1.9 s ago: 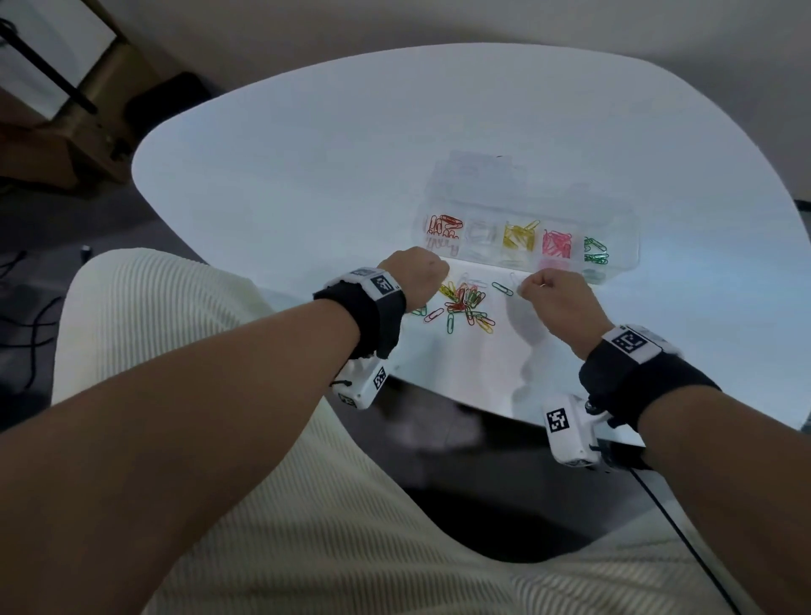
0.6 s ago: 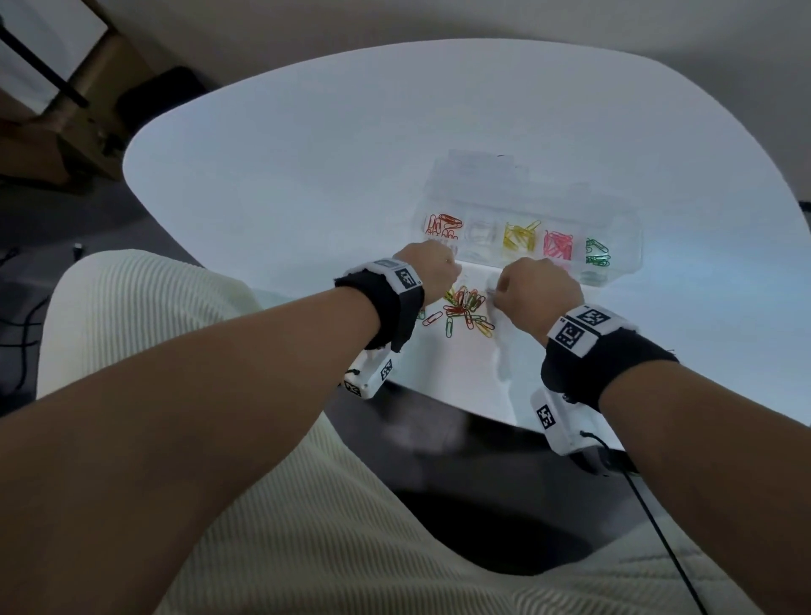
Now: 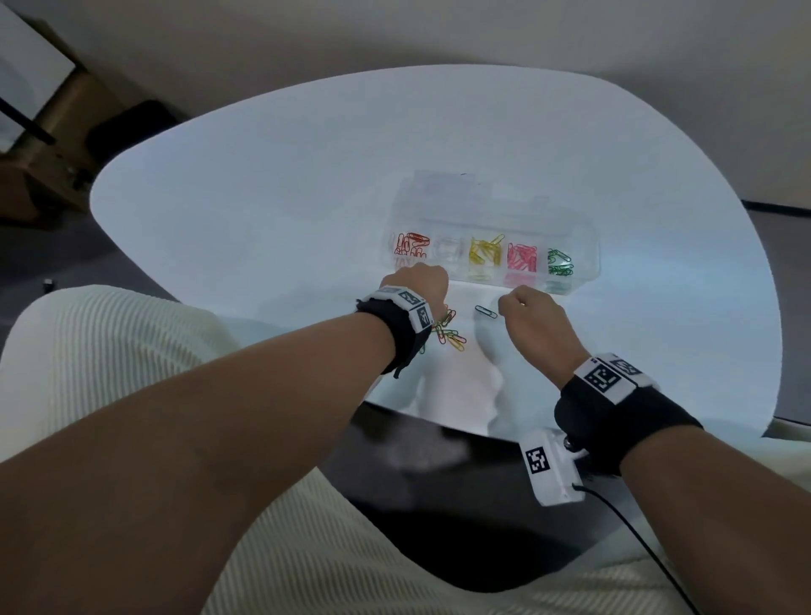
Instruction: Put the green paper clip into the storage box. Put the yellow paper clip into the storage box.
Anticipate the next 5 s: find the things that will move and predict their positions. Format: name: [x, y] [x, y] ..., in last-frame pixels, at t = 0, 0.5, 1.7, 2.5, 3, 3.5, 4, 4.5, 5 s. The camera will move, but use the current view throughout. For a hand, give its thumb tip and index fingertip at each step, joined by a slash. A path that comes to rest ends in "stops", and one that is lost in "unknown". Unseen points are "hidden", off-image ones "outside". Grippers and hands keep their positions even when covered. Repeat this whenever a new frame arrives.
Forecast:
green paper clip: [485, 312] [485, 312] [485, 312] [505, 319] [517, 324] hidden hidden hidden hidden
left hand: [439, 302]/[430, 299] [440, 259]/[439, 275] [432, 211]/[449, 223] [451, 324]/[462, 321] [454, 321]/[459, 319] [443, 287]/[450, 287] [433, 324]/[431, 331] [422, 342]/[424, 339] [422, 285]/[417, 302]
right hand: [506, 300]/[503, 317] [502, 279]/[508, 288] [474, 189]/[468, 211] [493, 310]/[482, 321] [514, 332]/[505, 324] [504, 310]/[490, 310] [458, 312]/[445, 314] [492, 306]/[498, 312] [523, 310]/[536, 319]

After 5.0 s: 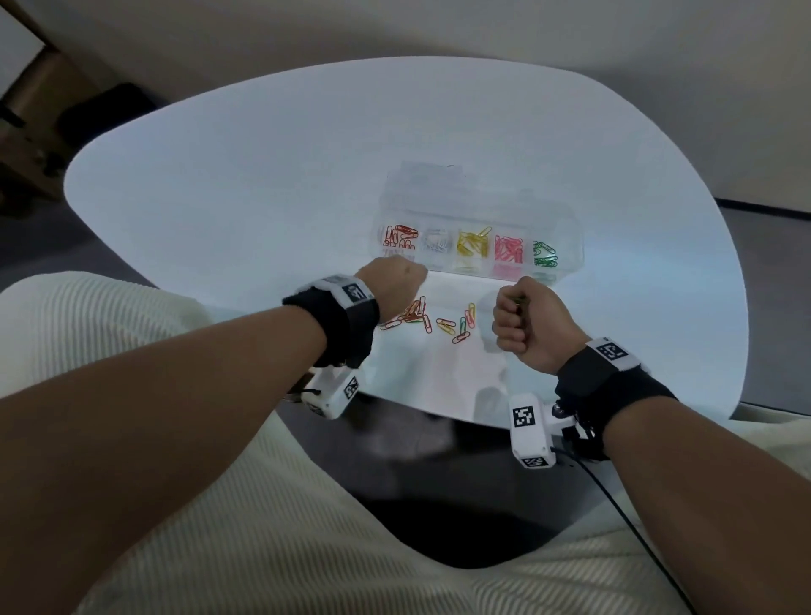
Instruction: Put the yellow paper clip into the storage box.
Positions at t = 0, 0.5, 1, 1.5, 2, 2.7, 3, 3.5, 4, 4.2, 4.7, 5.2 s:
green paper clip: hidden hidden hidden hidden hidden hidden hidden hidden [433, 312] [436, 312] [439, 305] [463, 286]
left hand: [408, 275]/[404, 292] [374, 266]/[393, 277] [390, 305]/[366, 302] [384, 272]/[375, 288] [356, 235]/[350, 249] [353, 321]/[355, 315] [363, 292]/[347, 306] [368, 270]/[380, 280] [398, 299]/[408, 292] [401, 299]/[406, 297] [407, 284]/[404, 285] [396, 279]/[404, 272]
right hand: [507, 300]/[519, 308] [464, 318]/[456, 314] [470, 320]/[461, 313] [453, 335]/[473, 329] [446, 292]/[463, 292] [403, 285]/[398, 291] [427, 285]/[426, 293] [430, 311]/[425, 329] [442, 317]/[447, 316] [447, 318]/[448, 313] [443, 306]/[449, 311] [474, 293]/[482, 317]

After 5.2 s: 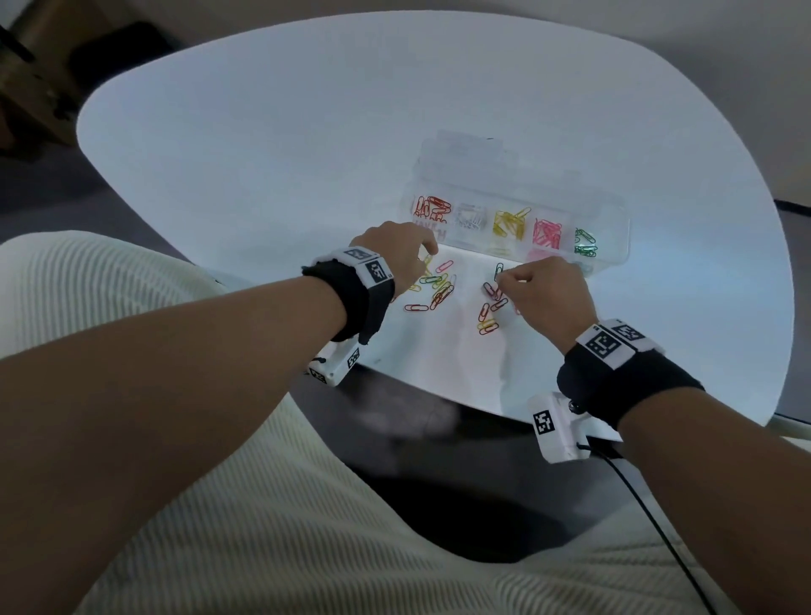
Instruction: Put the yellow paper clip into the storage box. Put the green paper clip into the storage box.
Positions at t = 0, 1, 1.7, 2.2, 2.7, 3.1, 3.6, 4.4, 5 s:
green paper clip: [498, 271] [512, 289] hidden hidden hidden hidden hidden hidden hidden
yellow paper clip: [487, 326] [487, 326] [487, 326] [487, 326] [487, 326] [487, 326] [487, 326] [535, 301] hidden
bunch of green paper clips: hidden hidden [508, 221] [586, 244] stops
bunch of green paper clips: hidden hidden [586, 278] [641, 237] hidden hidden hidden hidden hidden
left hand: [425, 257]/[434, 251] [456, 253]/[450, 261] [533, 202]/[541, 213] [585, 214]/[601, 234] [634, 190]/[629, 212] [572, 239]/[571, 248] [493, 313]/[492, 306] [487, 303]/[500, 296] [434, 260]/[444, 267]
right hand: [508, 279]/[515, 306] [522, 287]/[542, 297] [574, 266]/[588, 257] [636, 181]/[624, 204] [711, 174]/[668, 196] [591, 266]/[570, 268] [515, 295]/[513, 290] [562, 304]/[549, 296] [522, 309]/[547, 312]

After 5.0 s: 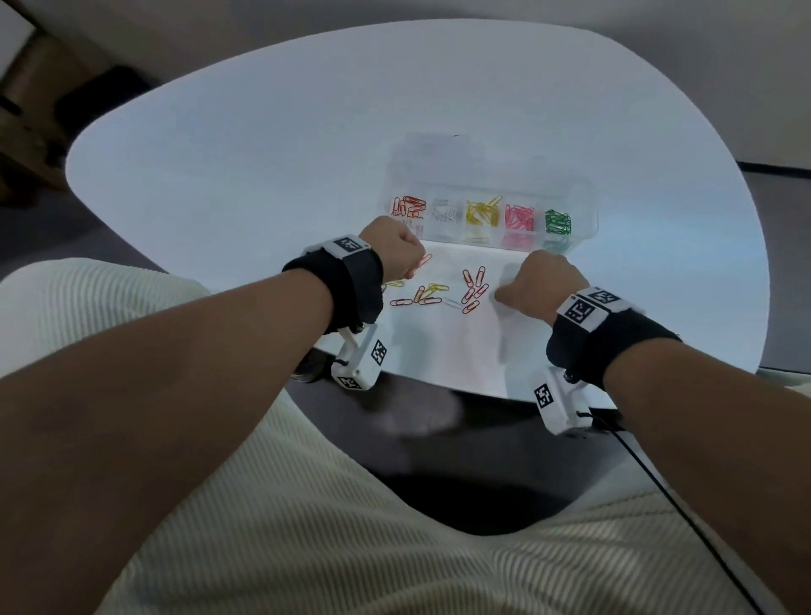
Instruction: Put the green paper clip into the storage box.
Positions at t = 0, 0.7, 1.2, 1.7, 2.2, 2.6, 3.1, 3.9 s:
left hand: [411, 254]/[421, 259] [437, 280]/[437, 281] [380, 209]/[374, 207] [395, 203]/[377, 220] [392, 276]/[401, 275] [394, 266]/[397, 267] [403, 262]/[404, 251] [459, 179]/[449, 195]
right hand: [502, 292]/[526, 291] [462, 273]/[454, 279] [439, 290]/[456, 281] [467, 266]/[468, 260] [407, 261]/[400, 247] [414, 261]/[412, 265] [462, 273]/[468, 272] [497, 171]/[497, 189]

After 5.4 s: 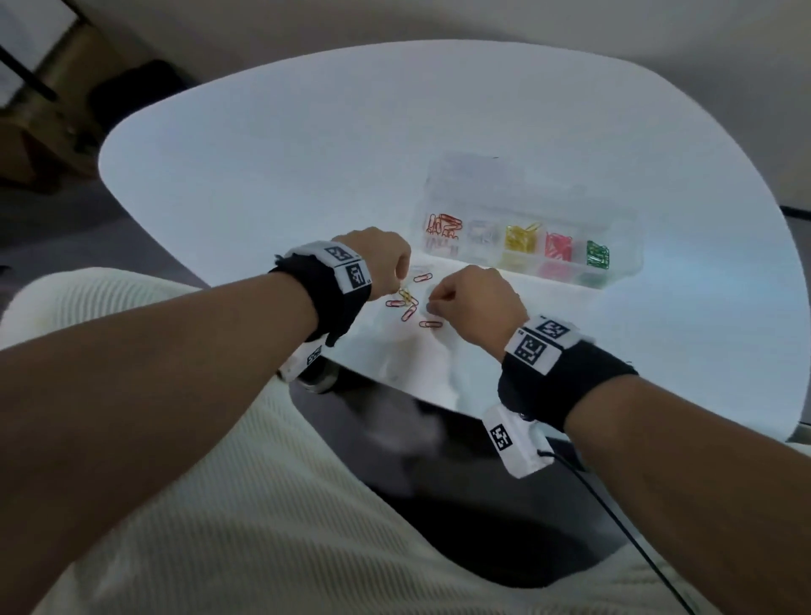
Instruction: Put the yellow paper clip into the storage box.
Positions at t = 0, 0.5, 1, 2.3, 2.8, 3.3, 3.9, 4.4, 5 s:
left hand: [397, 280]/[401, 277] [380, 276]/[384, 272] [420, 321]/[419, 306] [436, 330]/[437, 320] [453, 269]/[458, 293] [528, 218]/[481, 249] [477, 304]/[481, 302] [465, 325]/[459, 322] [461, 265]/[470, 270]
right hand: [428, 302]/[428, 307] [415, 294]/[416, 299] [513, 271]/[498, 267] [540, 311]/[535, 315] [526, 336]/[548, 331] [574, 339]/[584, 330] [544, 327]/[547, 326] [518, 342]/[525, 335] [532, 345]/[530, 343]

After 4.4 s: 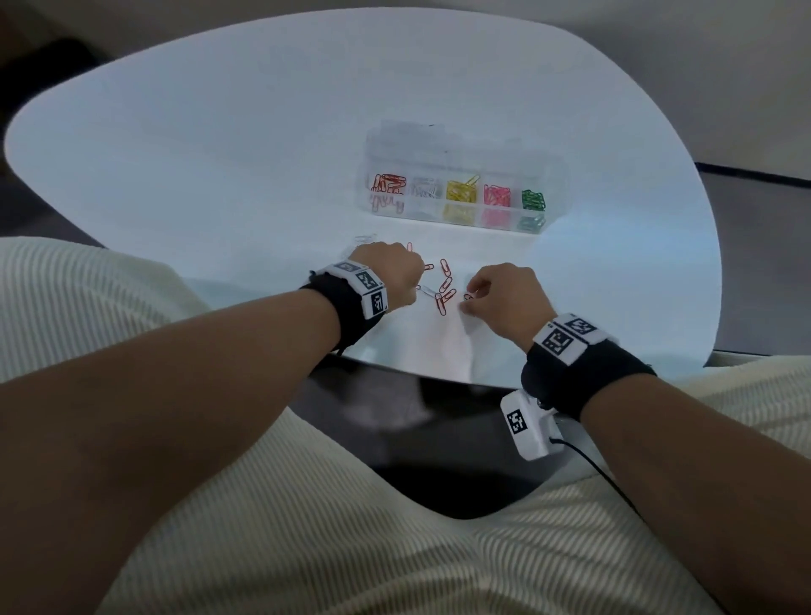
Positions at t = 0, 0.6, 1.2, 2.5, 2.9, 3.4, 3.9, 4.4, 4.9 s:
left hand: [411, 287]/[405, 286] [398, 227]/[406, 230] [390, 241]/[407, 258] [412, 252]/[411, 258] [428, 253]/[417, 260] [420, 265]/[404, 270] [436, 225]/[433, 238] [445, 236]/[425, 263] [407, 318]/[396, 308]
right hand: [462, 300]/[469, 293] [475, 302]/[474, 300] [457, 312]/[456, 299] [464, 287]/[479, 294] [473, 243]/[467, 262] [453, 257]/[464, 269] [452, 276]/[465, 287] [455, 289]/[464, 287] [472, 284]/[481, 301]

